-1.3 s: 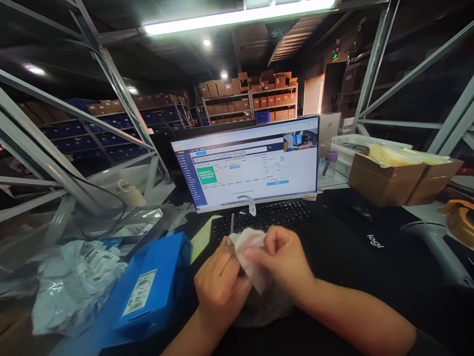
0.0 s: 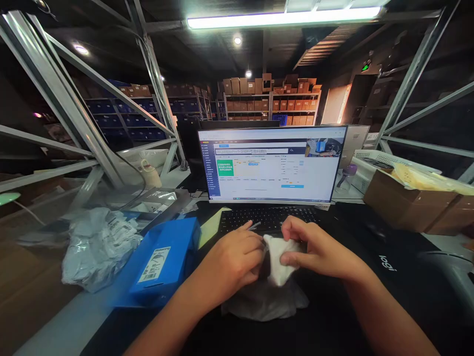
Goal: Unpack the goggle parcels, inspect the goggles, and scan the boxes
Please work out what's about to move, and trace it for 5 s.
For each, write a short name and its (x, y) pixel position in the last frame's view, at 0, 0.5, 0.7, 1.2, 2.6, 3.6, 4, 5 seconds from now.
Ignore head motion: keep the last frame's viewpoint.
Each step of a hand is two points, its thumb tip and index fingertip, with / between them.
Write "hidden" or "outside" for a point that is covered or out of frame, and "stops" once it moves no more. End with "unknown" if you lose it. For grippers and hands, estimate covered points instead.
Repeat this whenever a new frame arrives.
clear goggles: (265, 253) (271, 258) (269, 256) (270, 249) (269, 241) (268, 253) (275, 255) (268, 246)
white cleaning cloth: (280, 259) (291, 273) (273, 293) (278, 279) (279, 250) (275, 258) (294, 263) (275, 253)
left hand: (260, 261)/(261, 269) (261, 263)/(259, 274) (268, 269)/(272, 276) (270, 269)/(271, 276) (259, 255)/(265, 261) (268, 264)/(267, 269) (263, 265)/(261, 272) (264, 256)/(264, 264)
right hand: (278, 263)/(285, 247) (290, 277)/(311, 254) (275, 273)/(297, 272) (275, 267)/(299, 260) (294, 254)/(279, 238) (280, 267)/(275, 270) (299, 268)/(304, 263) (279, 259)/(283, 260)

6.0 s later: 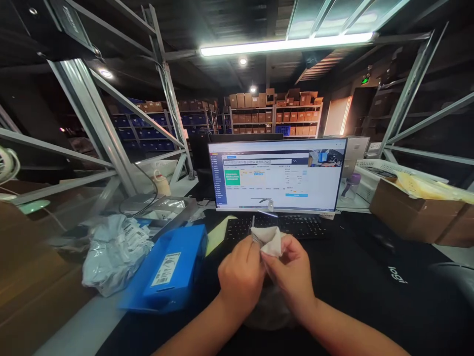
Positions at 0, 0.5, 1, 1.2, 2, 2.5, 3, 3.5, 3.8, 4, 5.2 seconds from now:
clear goggles: (264, 235) (270, 239) (272, 239) (276, 239) (281, 238) (279, 239) (269, 246) (272, 259) (273, 260) (274, 261) (261, 241)
white cleaning cloth: (268, 240) (284, 250) (292, 246) (288, 244) (303, 239) (294, 244) (320, 210) (283, 277) (294, 272) (294, 271) (271, 247)
left hand: (262, 248)/(260, 246) (276, 262)/(279, 261) (280, 264)/(283, 256) (280, 267)/(283, 261) (277, 262)/(287, 254) (279, 260)/(282, 260) (252, 250)/(262, 251) (252, 271)/(273, 278) (257, 268)/(262, 283) (260, 270)/(262, 285) (265, 250)/(267, 253)
right hand: (259, 253)/(278, 257) (282, 240)/(303, 253) (292, 227)/(308, 247) (285, 239)/(312, 266) (295, 225)/(305, 232) (288, 239)/(308, 251) (312, 217)/(325, 228) (279, 278)/(302, 279) (291, 279)/(319, 269) (287, 277)/(313, 269) (268, 242)/(285, 259)

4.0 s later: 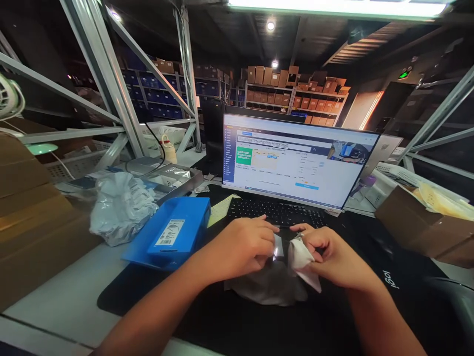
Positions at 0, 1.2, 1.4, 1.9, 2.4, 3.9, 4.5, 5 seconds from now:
clear goggles: (281, 245) (272, 224) (284, 233) (289, 227) (281, 224) (280, 243) (260, 221) (286, 224)
white cleaning cloth: (302, 259) (284, 232) (310, 231) (311, 221) (285, 244) (309, 247) (267, 227) (309, 232)
left hand: (265, 251)/(267, 266) (274, 233)/(275, 237) (289, 249)/(289, 243) (278, 241)/(284, 218) (274, 239)/(290, 218) (266, 232)/(274, 227) (251, 213)/(252, 205) (279, 240)/(285, 225)
right hand: (294, 264)/(323, 261) (281, 226)/(294, 246) (304, 217)/(317, 234) (302, 215)/(316, 229) (270, 248)/(287, 261) (295, 250)/(320, 251) (273, 231)/(284, 244) (301, 219)/(315, 238)

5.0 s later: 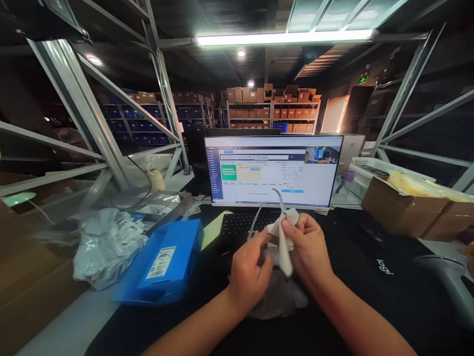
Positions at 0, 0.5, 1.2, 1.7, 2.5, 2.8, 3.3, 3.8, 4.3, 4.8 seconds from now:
clear goggles: (270, 231) (272, 232) (268, 238) (271, 237) (296, 201) (315, 187) (315, 189) (317, 171) (290, 186) (278, 196)
white cleaning cloth: (284, 235) (280, 235) (299, 216) (355, 245) stops
small white protective sleeve: (275, 252) (275, 252) (275, 252) (275, 252) (275, 252) (275, 255) (274, 259) (275, 227) (248, 251) (235, 255)
left hand: (266, 249)/(270, 232) (266, 249)/(269, 227) (256, 238)/(260, 221) (257, 239)/(265, 223) (260, 239)/(256, 214) (279, 258)/(285, 258) (275, 253)/(279, 253) (275, 229)/(274, 236) (245, 257)/(252, 254) (240, 270)/(228, 245)
right hand: (280, 225)/(297, 240) (279, 225)/(295, 238) (304, 204)/(319, 213) unknown

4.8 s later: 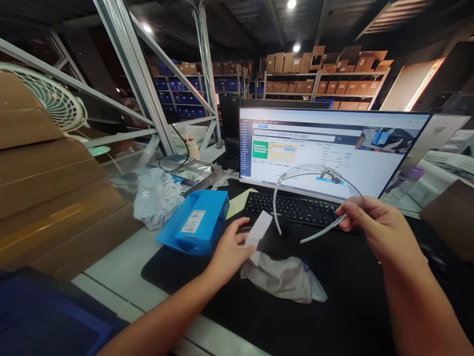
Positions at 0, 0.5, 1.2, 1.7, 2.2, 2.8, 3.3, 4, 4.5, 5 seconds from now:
clear goggles: (317, 182) (292, 193) (293, 191) (289, 191) (286, 192) (292, 190) (290, 185) (293, 184) (293, 183) (267, 225)
small white protective sleeve: (258, 232) (261, 257) (247, 252) (245, 250) (251, 252) (236, 255) (241, 250) (242, 256) (246, 252) (229, 253)
left hand: (261, 248)/(251, 221) (258, 241)/(259, 242) (254, 242)/(250, 235) (242, 231)/(246, 238) (248, 239)/(249, 238) (239, 234)/(245, 235) (245, 238)/(242, 237) (243, 241)/(246, 239) (241, 238)/(244, 237) (228, 225)/(231, 227)
right hand: (342, 202)/(338, 211) (314, 209)/(312, 218) (311, 209)/(311, 216) (306, 211)/(306, 218) (305, 211)/(304, 219) (308, 212)/(308, 215) (307, 210)/(306, 215) (310, 210)/(309, 215) (310, 210)/(310, 215) (291, 244)/(298, 253)

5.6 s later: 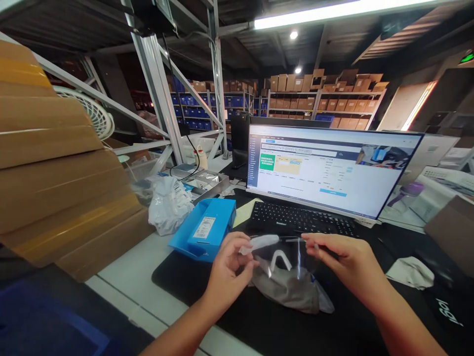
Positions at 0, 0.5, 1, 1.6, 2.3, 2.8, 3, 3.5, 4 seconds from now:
clear goggles: (280, 257) (280, 263) (284, 255) (336, 210) (330, 212) (311, 204) (313, 228) (315, 301) (294, 283)
grey drawstring pouch: (292, 290) (292, 290) (292, 290) (300, 285) (275, 234) (267, 233) (266, 232) (268, 232) (262, 228)
small white protective sleeve: (259, 243) (252, 242) (267, 261) (320, 210) (335, 211) (319, 210) (316, 231) (322, 291) (298, 272)
left hand: (255, 262)/(253, 249) (247, 248)/(249, 250) (252, 264)/(251, 270) (290, 298)/(291, 289) (264, 225)/(277, 225) (268, 263)/(268, 262) (267, 261)/(265, 262) (272, 254)/(275, 262) (269, 252)/(268, 267)
right hand: (312, 247)/(303, 243) (311, 245)/(302, 245) (299, 251)/(303, 253) (353, 215)/(357, 209) (352, 213)/(353, 210) (338, 218)/(341, 217) (346, 240)/(347, 238) (347, 319)/(351, 316) (331, 304)/(316, 296)

